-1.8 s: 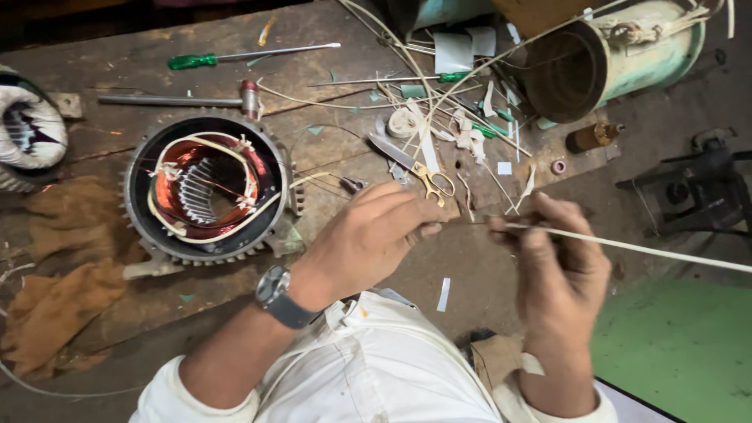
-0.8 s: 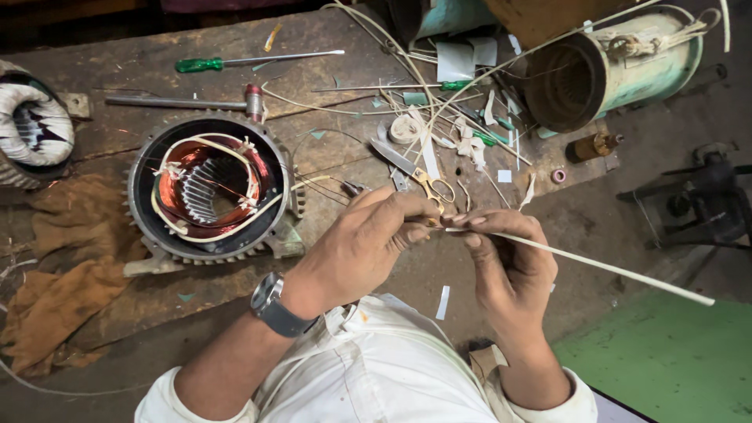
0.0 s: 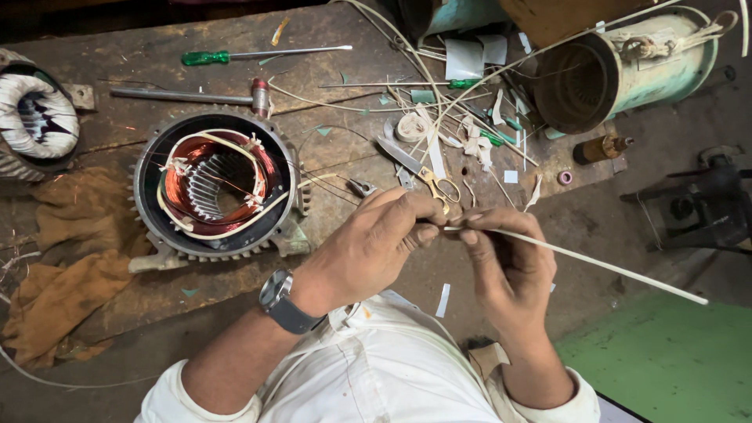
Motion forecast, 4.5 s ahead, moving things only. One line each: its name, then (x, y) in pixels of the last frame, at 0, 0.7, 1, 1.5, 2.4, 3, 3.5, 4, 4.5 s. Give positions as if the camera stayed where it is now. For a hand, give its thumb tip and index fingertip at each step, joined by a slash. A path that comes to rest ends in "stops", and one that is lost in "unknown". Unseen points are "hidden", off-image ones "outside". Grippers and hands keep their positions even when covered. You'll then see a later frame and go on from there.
short white insulation sleeve: (582, 257) (545, 216) (511, 168) (410, 143) hidden hidden hidden hidden hidden
long white insulation sleeving: (564, 41) (564, 41) (564, 41) (564, 41) (564, 41) (564, 41) (564, 41) (561, 49) (502, 97)
left hand: (428, 230)/(436, 212) (370, 196)/(388, 185) (378, 189)/(394, 169) (338, 162)/(348, 141) (323, 145)/(337, 121) (283, 136)/(280, 120) (290, 160)/(277, 147) (306, 216)/(298, 205) (276, 173)/(266, 145)
right hand: (468, 232)/(477, 222) (441, 209)/(440, 202) (423, 185)/(422, 179) (390, 150)/(389, 147) (390, 83)/(391, 101) (423, 95)/(416, 101) (480, 116)/(477, 109) (439, 127)/(426, 122) (412, 126)/(401, 111)

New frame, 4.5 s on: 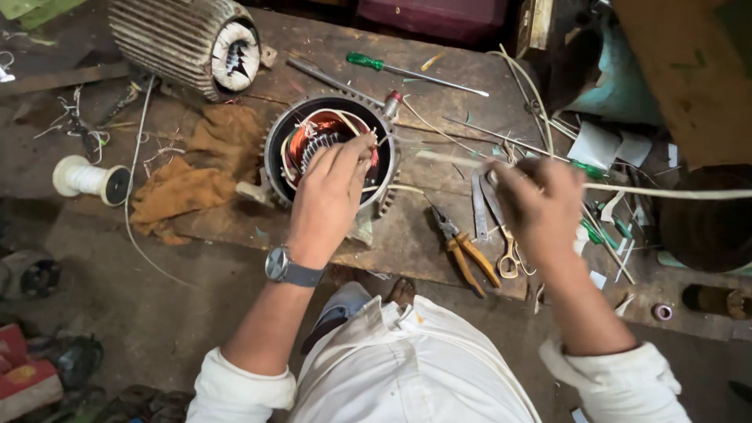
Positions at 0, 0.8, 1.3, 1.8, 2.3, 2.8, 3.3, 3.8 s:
long white insulation sleeving: (605, 187) (525, 241) (466, 190) (441, 197) (584, 183) (684, 214) (641, 178) (625, 182)
brass-handled scissors: (504, 235) (504, 235) (504, 235) (504, 235) (514, 237) (514, 237) (525, 270) (509, 264)
left hand: (365, 166)/(368, 141) (386, 162)/(410, 147) (387, 166)/(405, 154) (491, 246)/(492, 233) (516, 229)/(505, 233) (502, 224)/(491, 221) (481, 204)/(470, 207) (491, 222)/(481, 219)
right hand: (503, 182)/(498, 162) (424, 185)/(422, 160) (474, 199)/(478, 191) (496, 268)/(506, 257) (515, 269)/(533, 257) (510, 263)/(528, 253) (515, 298)/(513, 303) (508, 295)/(527, 308)

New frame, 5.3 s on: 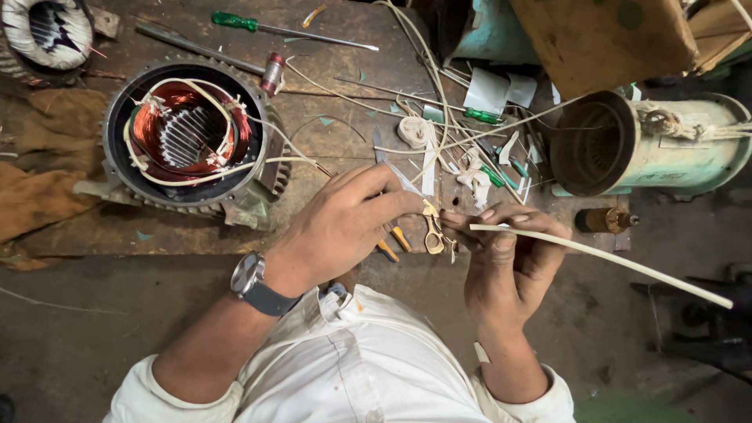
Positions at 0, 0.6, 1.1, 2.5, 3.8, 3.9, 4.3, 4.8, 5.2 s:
short white insulation sleeve: (605, 254) (499, 242) (487, 219) (274, 124) (242, 72) (249, 69) (251, 43) (217, 26) (221, 29)
left hand: (389, 218)/(416, 203) (378, 209)/(385, 194) (357, 200)/(361, 157) (226, 106)/(236, 82) (196, 135)/(185, 138) (143, 130)/(134, 123) (105, 153)/(102, 148) (110, 164)/(104, 158) (142, 179)/(130, 166)
right hand: (501, 238)/(515, 222) (430, 223)/(444, 214) (405, 209)/(415, 198) (362, 195)/(350, 186) (267, 111)/(258, 104) (276, 98)/(268, 92) (277, 106)/(250, 103) (253, 99)/(228, 103) (261, 105)/(232, 107)

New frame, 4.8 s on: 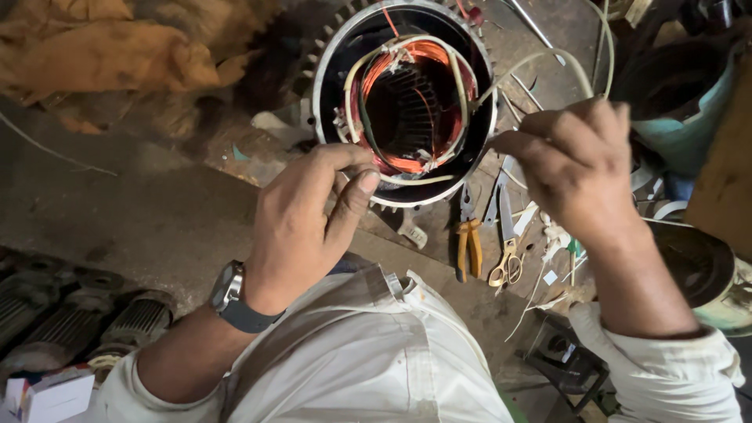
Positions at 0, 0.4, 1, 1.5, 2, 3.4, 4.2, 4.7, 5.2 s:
short white insulation sleeve: (550, 53) (546, 52) (546, 55) (549, 51) (533, 39) (483, 164) (450, 191) (445, 196) (443, 191)
yellow-handled pliers: (469, 233) (469, 233) (468, 212) (467, 216) (466, 224) (471, 249) (471, 249) (468, 241) (478, 267)
left hand: (375, 177)/(363, 158) (396, 206)/(392, 186) (481, 241)/(489, 222) (470, 274)/(467, 263) (457, 280)/(457, 273) (529, 160)/(545, 120) (456, 183)/(473, 155) (454, 167)/(463, 148) (458, 171)/(469, 150)
right hand: (516, 145)/(495, 139) (513, 150)/(491, 141) (516, 150)/(495, 144) (520, 144)/(495, 144) (498, 154)/(478, 152) (478, 183)/(468, 175) (510, 229)/(505, 237) (479, 245)/(472, 254) (448, 219)/(476, 197)

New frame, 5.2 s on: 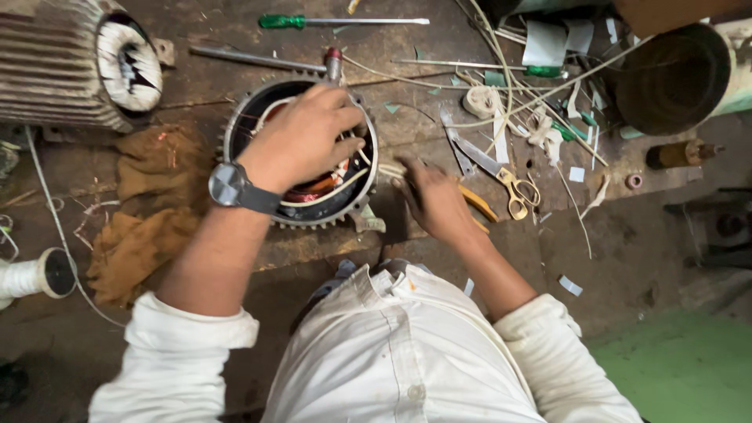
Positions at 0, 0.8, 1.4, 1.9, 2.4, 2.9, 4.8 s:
yellow-handled pliers: (468, 200) (454, 185) stops
spool of white thread: (28, 277) (28, 277) (28, 277) (28, 277) outside outside outside
left hand: (358, 145)/(353, 127) (360, 169)/(376, 144) (296, 315)/(291, 299) (122, 287)/(82, 280) outside outside outside
right hand: (397, 182)/(404, 151) (529, 221)/(530, 214) (483, 184)/(481, 170) (447, 234)/(451, 222) (413, 242)/(417, 236) (435, 235)/(444, 203) unknown

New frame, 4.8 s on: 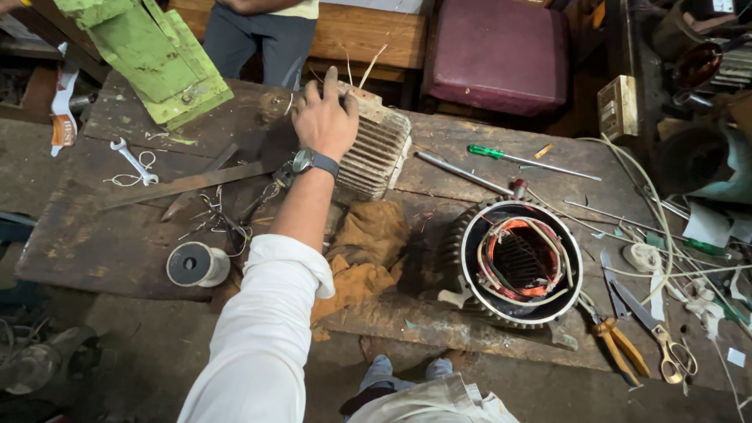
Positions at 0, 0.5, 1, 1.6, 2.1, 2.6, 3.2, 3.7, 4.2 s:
small roll of black tape: hidden hidden hidden hidden hidden hidden (452, 173) (452, 173) (444, 188)
left hand: (355, 83)/(332, 45) (468, 10)/(444, 18) (558, 142)/(552, 132) (559, 290)/(576, 267) (552, 346)/(548, 343) (571, 364)/(573, 360) outside/(556, 421) (451, 211)/(447, 201) (466, 196)/(453, 165)

